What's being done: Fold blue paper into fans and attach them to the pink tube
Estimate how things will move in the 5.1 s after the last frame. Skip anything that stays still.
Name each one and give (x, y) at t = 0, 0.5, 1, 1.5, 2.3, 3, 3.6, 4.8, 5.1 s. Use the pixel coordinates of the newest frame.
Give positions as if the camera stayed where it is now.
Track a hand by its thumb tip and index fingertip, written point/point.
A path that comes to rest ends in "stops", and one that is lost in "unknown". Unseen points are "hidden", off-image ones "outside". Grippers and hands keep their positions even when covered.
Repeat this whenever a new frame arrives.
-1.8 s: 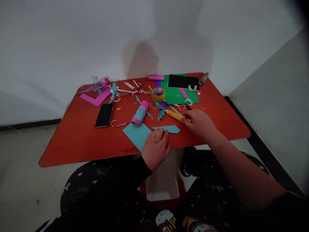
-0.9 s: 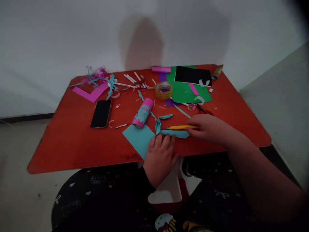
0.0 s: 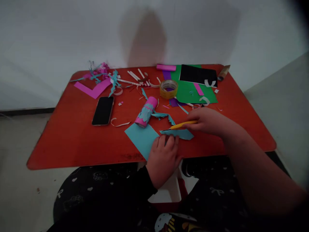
yellow utility knife: (184, 124) (183, 123) (180, 128) (179, 130) (180, 132) (179, 132) (180, 133) (186, 134) (188, 134)
right hand: (183, 126)/(192, 129) (181, 126)/(189, 128) (185, 128)/(185, 131) (184, 131)/(185, 132) (185, 134)/(190, 135) (184, 133)/(189, 136) (187, 135)/(192, 137) (191, 136)/(198, 137) (194, 136)/(200, 138)

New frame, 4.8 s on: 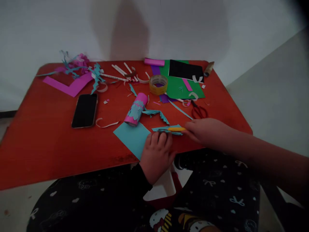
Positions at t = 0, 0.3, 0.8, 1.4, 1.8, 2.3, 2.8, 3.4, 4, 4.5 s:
yellow utility knife: (179, 130) (180, 130) (183, 130) (190, 132) (194, 133) (200, 136) (210, 133) (197, 120) (208, 129) (208, 129)
pleated blue paper piece: (167, 130) (167, 130) (168, 130) (168, 130) (169, 130) (171, 130) (172, 130) (169, 116) (164, 118) (164, 123)
left hand: (175, 152)/(171, 134) (176, 152)/(171, 134) (175, 151)/(171, 134) (175, 151)/(171, 136) (175, 151)/(171, 136) (175, 150)/(171, 136) (172, 144)/(169, 135) (164, 117)/(165, 119) (166, 122)/(165, 125) (166, 124)/(161, 127)
right hand: (183, 131)/(189, 132) (186, 132)/(191, 132) (188, 132)/(194, 133) (195, 134)/(201, 136) (198, 135)/(204, 138) (206, 139)/(211, 141) (212, 136)/(217, 140) (187, 120)/(184, 110) (162, 120)/(163, 121) (163, 120)/(162, 123)

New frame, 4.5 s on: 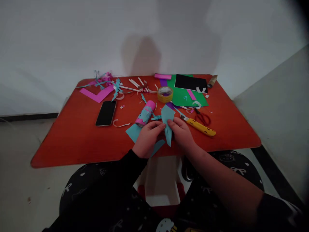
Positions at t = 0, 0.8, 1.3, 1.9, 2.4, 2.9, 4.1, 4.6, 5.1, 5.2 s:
pleated blue paper piece: (167, 124) (167, 127) (170, 128) (158, 117) (153, 119) (158, 120) (169, 122) (165, 120) (163, 126) (164, 125)
blue paper offcut: hidden hidden hidden (164, 107) (168, 105) (185, 101) (181, 101) stops
left hand: (168, 124)/(165, 127) (169, 124)/(164, 129) (167, 125)/(166, 127) (166, 122)/(162, 124) (161, 120)/(156, 126) (162, 122)/(164, 123) (168, 131)/(169, 132) (166, 128)/(165, 128) (164, 128)/(165, 129) (163, 128)/(166, 128)
right hand: (166, 121)/(166, 125) (167, 123)/(165, 125) (170, 122)/(170, 127) (163, 125)/(167, 134) (164, 126)/(167, 136) (187, 105)/(181, 116) (168, 127)/(169, 124) (168, 128)/(162, 119) (163, 133)/(159, 122) (164, 132)/(160, 121)

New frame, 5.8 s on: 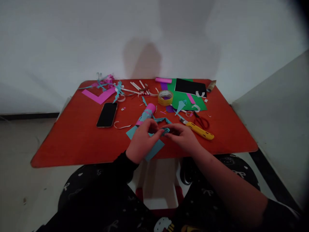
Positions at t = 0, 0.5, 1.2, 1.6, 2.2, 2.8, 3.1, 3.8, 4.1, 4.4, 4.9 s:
pleated blue paper piece: (165, 131) (164, 131) (163, 132) (162, 132) (159, 130) (157, 128) (156, 128) (156, 123) (154, 123) stops
left hand: (161, 130)/(157, 127) (165, 135)/(164, 128) (165, 135)/(163, 133) (166, 136)/(164, 132) (160, 133)/(159, 127) (160, 130)/(158, 124) (158, 130)/(157, 125) (163, 128)/(157, 119) (162, 127)/(157, 121) (162, 128)/(158, 123) (162, 128)/(158, 124)
right hand: (164, 135)/(162, 129) (165, 135)/(164, 130) (167, 133)/(165, 130) (166, 131)/(165, 132) (167, 121)/(165, 116) (161, 126)/(161, 124) (160, 126)/(161, 125) (162, 124)/(164, 124) (162, 124)/(165, 119) (163, 125)/(163, 120) (163, 126)/(162, 123)

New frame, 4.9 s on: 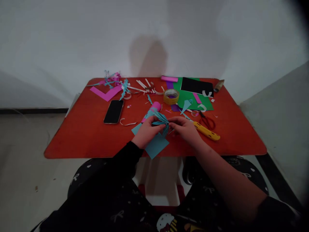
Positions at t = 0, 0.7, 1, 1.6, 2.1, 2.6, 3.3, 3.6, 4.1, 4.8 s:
pleated blue paper piece: (159, 123) (159, 123) (159, 123) (160, 123) (161, 121) (166, 117) (165, 120) (167, 122) (167, 125) (164, 129)
blue paper double fan: (164, 119) (164, 119) (164, 120) (164, 119) (167, 120) (172, 116) (178, 117) (175, 112) stops
left hand: (167, 126)/(164, 122) (167, 126)/(163, 124) (167, 126)/(163, 124) (167, 126)/(162, 123) (166, 120)/(162, 116) (164, 124)/(162, 113) (167, 124)/(165, 116) (169, 126)/(168, 118) (171, 129)/(170, 123) (169, 131)/(168, 126)
right hand: (168, 124)/(167, 122) (168, 125)/(168, 121) (167, 126)/(167, 123) (167, 126)/(167, 122) (168, 124)/(170, 120) (174, 119)/(175, 114) (179, 117)/(177, 112) (172, 122)/(169, 118) (173, 122)/(172, 123) (169, 128)/(168, 128)

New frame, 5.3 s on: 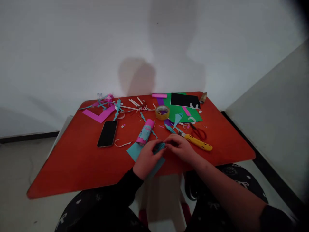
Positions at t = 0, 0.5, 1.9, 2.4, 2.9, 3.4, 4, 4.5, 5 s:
yellow utility knife: (197, 142) (197, 142) (197, 142) (197, 142) (197, 142) (197, 142) (197, 142) (197, 142) (190, 138)
white tape strip: hidden hidden (154, 106) (154, 106) (154, 106) (154, 106) (147, 109) (154, 127) (166, 156)
left hand: (164, 149)/(163, 142) (163, 151)/(162, 143) (163, 154)/(162, 144) (163, 154)/(162, 145) (163, 155)/(162, 145) (162, 151)/(160, 142) (162, 153)/(161, 146) (151, 138)/(149, 128) (162, 142)/(164, 140)
right hand: (165, 144)/(164, 144) (166, 146)/(164, 146) (170, 147)/(171, 150) (171, 147)/(172, 151) (171, 147)/(171, 150) (174, 137)/(174, 141) (150, 109)/(151, 110) (159, 133)/(158, 133) (187, 140)/(188, 137)

